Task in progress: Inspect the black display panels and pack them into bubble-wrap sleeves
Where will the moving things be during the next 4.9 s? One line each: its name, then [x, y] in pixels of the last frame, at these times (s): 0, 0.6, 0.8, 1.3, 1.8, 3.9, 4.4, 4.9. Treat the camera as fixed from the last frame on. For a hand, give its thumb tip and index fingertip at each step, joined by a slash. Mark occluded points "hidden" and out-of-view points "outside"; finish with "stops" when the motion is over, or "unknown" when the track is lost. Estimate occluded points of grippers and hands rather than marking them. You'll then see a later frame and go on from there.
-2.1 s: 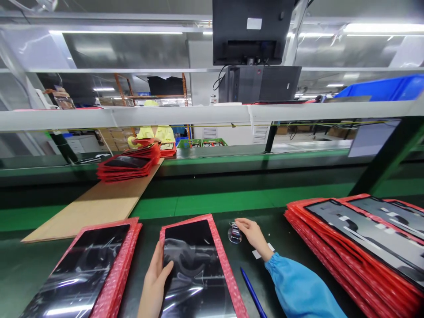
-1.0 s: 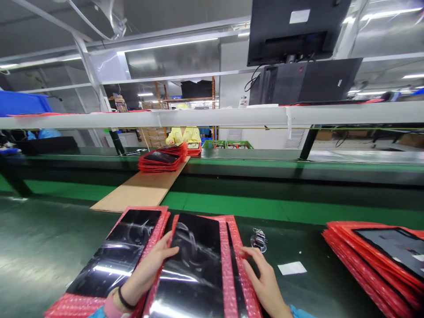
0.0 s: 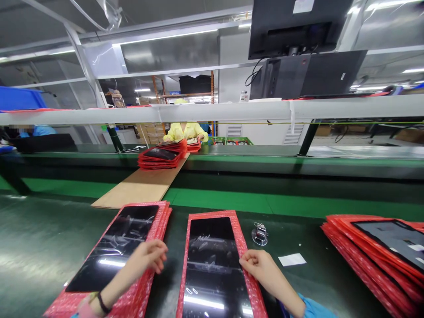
black display panel: [215, 267] [215, 265] [211, 262] [215, 262] [231, 219] [212, 223] [211, 227] [225, 234]
left hand: [166, 248]/[162, 248] [199, 254]/[200, 240] [196, 247]/[203, 231] [201, 220]/[205, 207] [244, 273]/[262, 273] unknown
right hand: [239, 260]/[244, 271] [240, 257]/[244, 269] [263, 225]/[246, 242] [259, 242]/[242, 239] [278, 232]/[249, 215] [266, 275]/[252, 271] [267, 260]/[285, 301] [260, 246]/[278, 278]

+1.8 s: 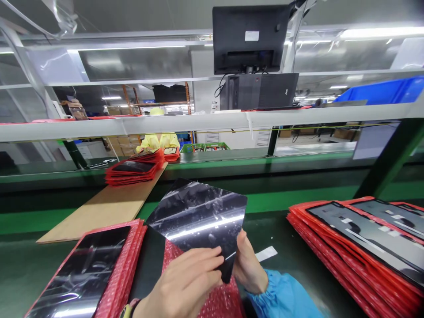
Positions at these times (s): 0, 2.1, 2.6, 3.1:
black display panel: [201, 225] [179, 234] [179, 238] [194, 243]
right hand: [241, 230]/[219, 218] [226, 274]/[218, 273] [229, 259]/[248, 294] [226, 246]/[244, 274]

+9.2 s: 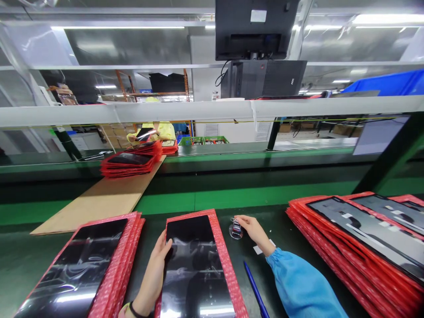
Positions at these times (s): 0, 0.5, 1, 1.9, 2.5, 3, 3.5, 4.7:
black display panel: [195, 269] [193, 269] [187, 272] [122, 282] [60, 292] stops
red bubble-wrap sleeve: [201, 268] [195, 268] [189, 273] [119, 285] [64, 295] stops
black display panel: hidden hidden hidden [196, 272] [199, 275] [222, 266] [220, 255] [226, 245]
left hand: [169, 238]/[166, 229] [162, 265]/[161, 258] [169, 254]/[172, 244] unknown
right hand: [234, 218]/[233, 215] [226, 247]/[220, 247] [222, 264]/[214, 258] [217, 267]/[228, 267] [219, 261]/[217, 249] [239, 246]/[232, 233] [238, 228]/[224, 209] [246, 216]/[232, 199]

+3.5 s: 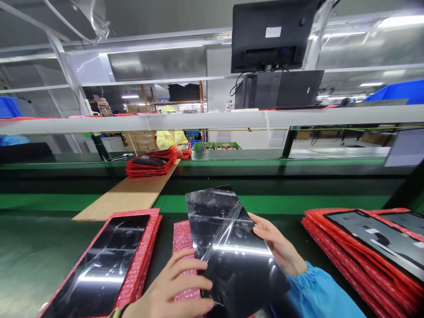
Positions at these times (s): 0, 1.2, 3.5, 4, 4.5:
black display panel: [233, 252] [239, 242] [206, 228] [215, 234] [226, 233]
left hand: [198, 315]/[214, 309] [201, 207]/[201, 209] unknown
right hand: [251, 228]/[237, 211] [258, 217]/[245, 201] [255, 251]/[271, 287] unknown

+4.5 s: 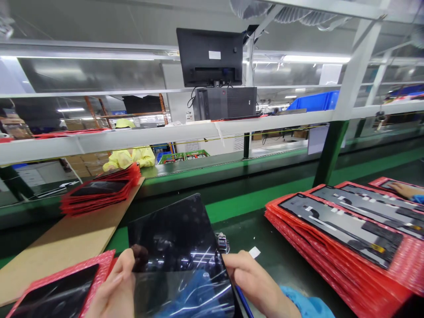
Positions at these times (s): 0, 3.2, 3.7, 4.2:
black display panel: [182, 265] [216, 268] [205, 274] [209, 278]
right hand: [232, 277]/[208, 291] [235, 231]/[236, 236] [227, 229]/[232, 233] [240, 226]/[245, 230]

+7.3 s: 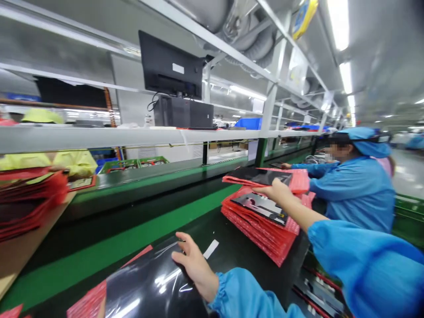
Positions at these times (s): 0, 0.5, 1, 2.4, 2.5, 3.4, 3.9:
black display panel: [151, 292] [143, 288] outside hidden hidden hidden hidden
right hand: [173, 259]/[175, 235] [168, 276]/[168, 250] [166, 291]/[165, 268] [172, 310]/[178, 302] [171, 309]/[176, 303] [168, 296]/[180, 296] [167, 283]/[169, 274]

